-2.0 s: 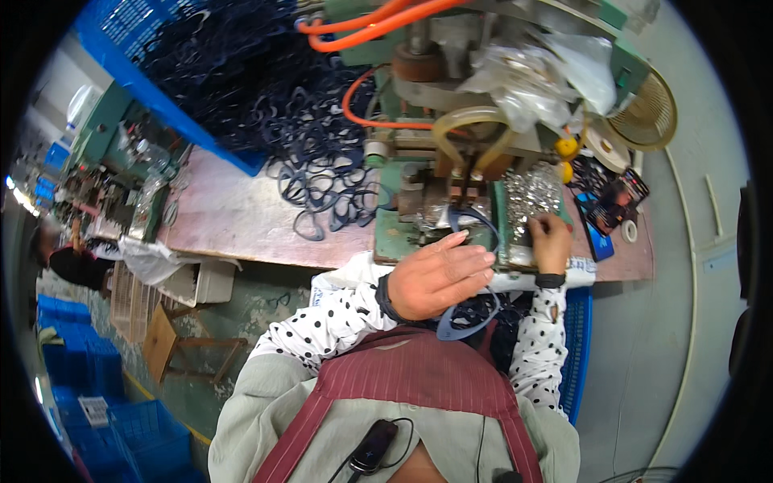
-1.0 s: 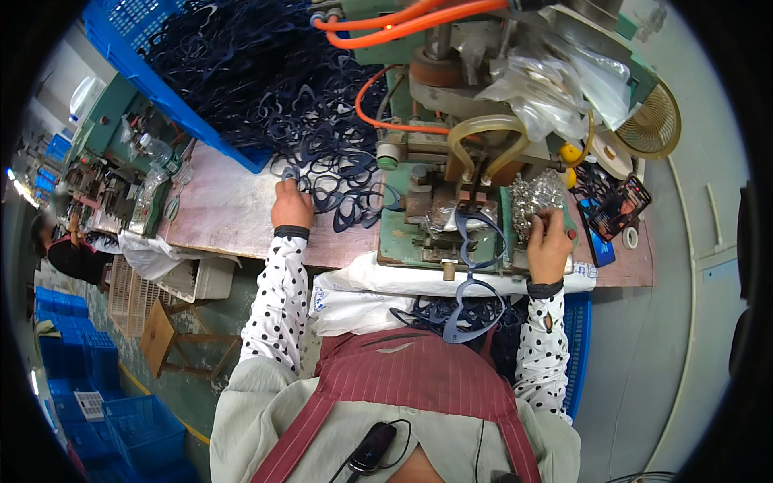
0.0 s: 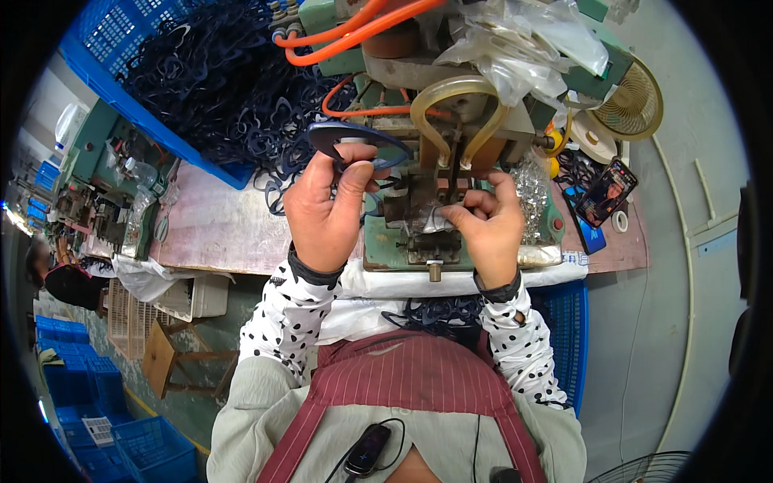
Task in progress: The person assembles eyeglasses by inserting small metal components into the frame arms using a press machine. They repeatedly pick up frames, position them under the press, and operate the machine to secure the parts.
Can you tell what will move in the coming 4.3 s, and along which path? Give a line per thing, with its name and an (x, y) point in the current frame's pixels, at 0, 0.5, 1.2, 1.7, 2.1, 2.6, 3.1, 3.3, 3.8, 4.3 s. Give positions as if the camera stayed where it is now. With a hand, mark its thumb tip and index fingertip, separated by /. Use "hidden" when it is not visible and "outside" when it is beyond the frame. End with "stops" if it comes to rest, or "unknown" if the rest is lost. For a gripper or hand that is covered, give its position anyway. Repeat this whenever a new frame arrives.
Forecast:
navy heart-shaped glasses frame: (359, 145) (456, 278) (457, 274) (457, 274) (457, 274) (457, 274) hidden hidden hidden hidden
navy heart-shaped glasses frame: hidden hidden hidden hidden (272, 181) (396, 250) (458, 275) (457, 273) (464, 270) (464, 270)
navy heart-shaped glasses frame: hidden hidden hidden hidden hidden hidden (322, 230) (322, 230) (322, 230) (326, 245)
left hand: (363, 162)/(367, 154) (455, 291)/(473, 275) (439, 293)/(451, 270) (342, 220)/(340, 208) (278, 197)/(277, 180) (395, 253)/(405, 237) (457, 289)/(474, 273) (456, 288)/(474, 271) (416, 279)/(425, 268) (309, 221)/(309, 226)
right hand: (446, 208)/(472, 178) (497, 192)/(520, 169) (524, 215)/(526, 210) (526, 216)/(530, 210) (513, 210)/(514, 201) (454, 212)/(476, 183) (522, 197)/(539, 180) (528, 220)/(538, 212) (534, 213)/(535, 209) (531, 211)/(530, 206)

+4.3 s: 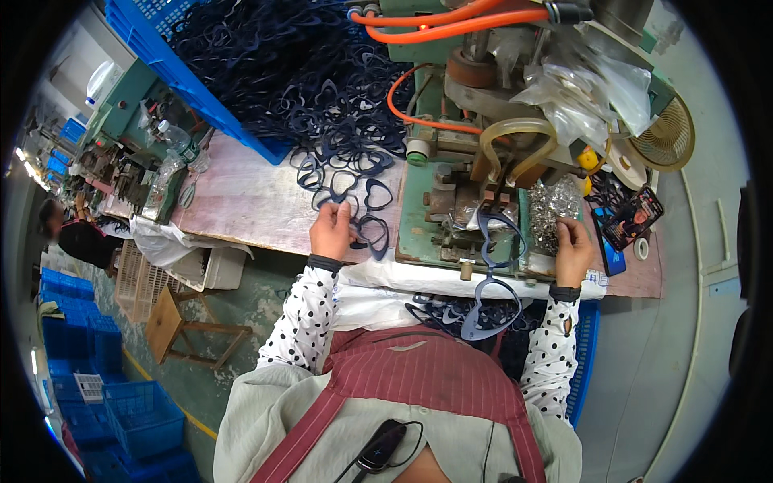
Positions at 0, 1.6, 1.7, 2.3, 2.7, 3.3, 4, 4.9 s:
navy heart-shaped glasses frame: (359, 232) (501, 273) (501, 274) (501, 281) (501, 281) (501, 281) hidden hidden
navy heart-shaped glasses frame: hidden (378, 212) (378, 212) (378, 212) (362, 185) (480, 271) (489, 274) (490, 276)
left hand: (344, 206)/(342, 211) (487, 287)/(511, 275) (486, 287)/(510, 275) (372, 199)/(351, 199) (367, 181)/(355, 177) (488, 286)/(511, 271) (485, 289)/(514, 286) (367, 151)/(357, 144)
right hand: (561, 225)/(561, 220) (551, 239)/(561, 234) (548, 240)/(558, 237) (562, 230)/(563, 228) (559, 226)/(560, 223) (499, 221)/(510, 195) (564, 215)/(582, 200) (562, 227)/(562, 227)

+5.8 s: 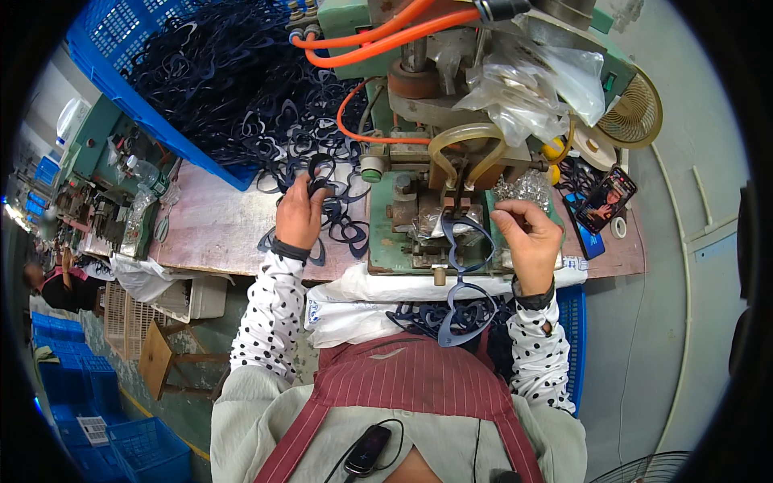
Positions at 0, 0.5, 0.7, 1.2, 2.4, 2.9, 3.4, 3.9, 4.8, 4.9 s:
navy heart-shaped glasses frame: (316, 184) (376, 162) (367, 139) (440, 273) (466, 276) (466, 276) (466, 276) hidden hidden hidden
navy heart-shaped glasses frame: hidden hidden hidden hidden (327, 212) (300, 197) (380, 216) (373, 142) (466, 280) (466, 277)
left hand: (318, 189)/(315, 178) (379, 174)/(379, 158) (378, 163)/(377, 149) (441, 276)/(460, 265) (328, 227)/(338, 216) (309, 205)/(305, 200) (377, 211)/(379, 196) (378, 168)/(382, 157) (457, 287)/(483, 276) (459, 292)/(483, 279)
right hand: (496, 215)/(498, 208) (469, 219)/(472, 208) (454, 215)/(473, 195) (456, 209)/(477, 194) (520, 224)/(526, 220) (533, 220)/(536, 216) (493, 214)/(493, 205) (459, 211)/(483, 184) (523, 227)/(530, 223) (529, 221)/(532, 218)

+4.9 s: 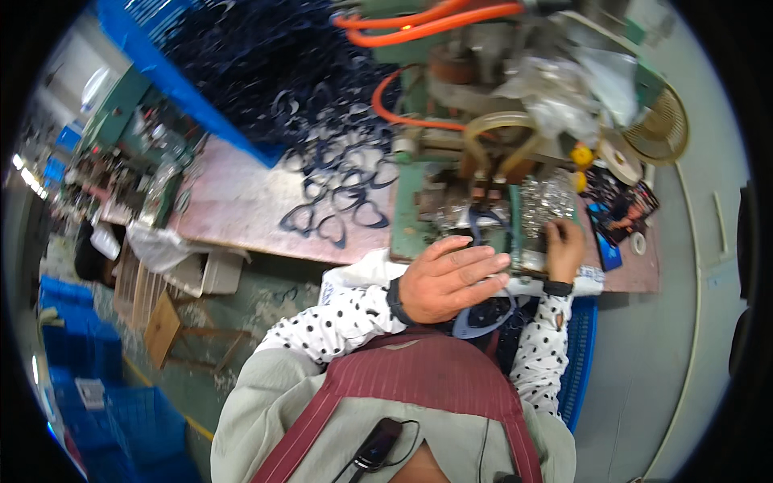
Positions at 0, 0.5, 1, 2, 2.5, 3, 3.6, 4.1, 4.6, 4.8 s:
navy heart-shaped glasses frame: (314, 225) (314, 229) (362, 216) (400, 124) (492, 270) (487, 268) (487, 268) (487, 268) (487, 268) hidden
two tangled navy glasses frames: hidden hidden hidden hidden hidden hidden (327, 175) (321, 150) (370, 205) (376, 259)
left hand: (477, 286)/(502, 275) (312, 237)/(317, 230) (364, 200)/(364, 189) (407, 146)/(416, 135) (483, 286)/(506, 274) (474, 294)/(495, 284) (341, 183)/(340, 181) (330, 157)/(330, 147) (358, 197)/(342, 192) (362, 280)/(349, 247)
right hand: (551, 225)/(554, 223) (563, 226)/(564, 224) (550, 215)/(551, 207) (479, 205)/(506, 185) (562, 220)/(570, 214) (552, 228)/(555, 225) (560, 228)/(563, 224) (540, 215)/(541, 206) (479, 204)/(504, 181) (480, 205)/(507, 182)

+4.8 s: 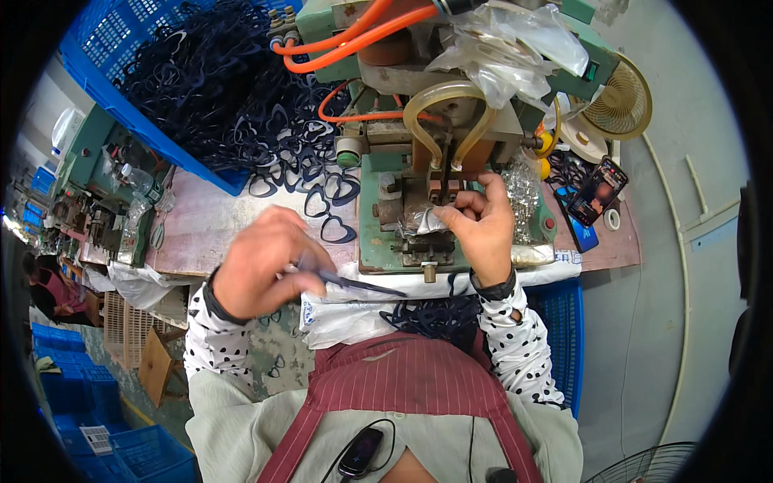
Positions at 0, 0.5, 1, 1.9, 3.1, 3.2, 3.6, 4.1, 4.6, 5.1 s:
two tangled navy glasses frames: (338, 278) (452, 266) (454, 262) (452, 264) (452, 263) (452, 262) (443, 268) (322, 162) (426, 260) (429, 257)
left hand: (326, 300)/(309, 270) (446, 294)/(433, 288) (456, 290)/(446, 279) (429, 285)/(423, 271) (465, 270)/(463, 237) (460, 266)/(463, 234) (462, 278)/(453, 254) (323, 156)/(346, 168) (427, 260)/(445, 269) (438, 248)/(449, 253)
right hand: (439, 208)/(465, 181) (527, 198)/(538, 184) (533, 202)/(539, 192) (518, 215)/(522, 212) (484, 208)/(482, 197) (485, 208)/(483, 197) (459, 208)/(471, 184) (440, 209)/(468, 175) (486, 199)/(499, 178) (522, 207)/(530, 194)

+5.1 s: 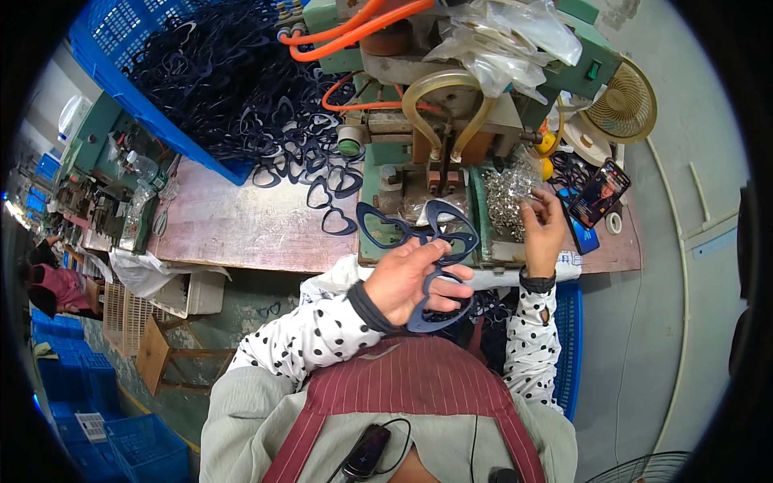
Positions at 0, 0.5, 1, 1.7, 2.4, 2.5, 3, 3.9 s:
left hand: (438, 241)/(449, 247) (436, 239)/(452, 247) (373, 298)/(379, 291) (350, 97)/(342, 89) (304, 197)/(309, 189) (303, 212)/(302, 210) (335, 196)/(326, 204) (298, 189)/(295, 187)
right hand: (523, 204)/(532, 192) (513, 220)/(522, 209) (528, 212)/(530, 211) (550, 244)/(556, 242) (540, 209)/(543, 203) (538, 209)/(541, 203) (537, 194)/(540, 189) (492, 201)/(492, 191)

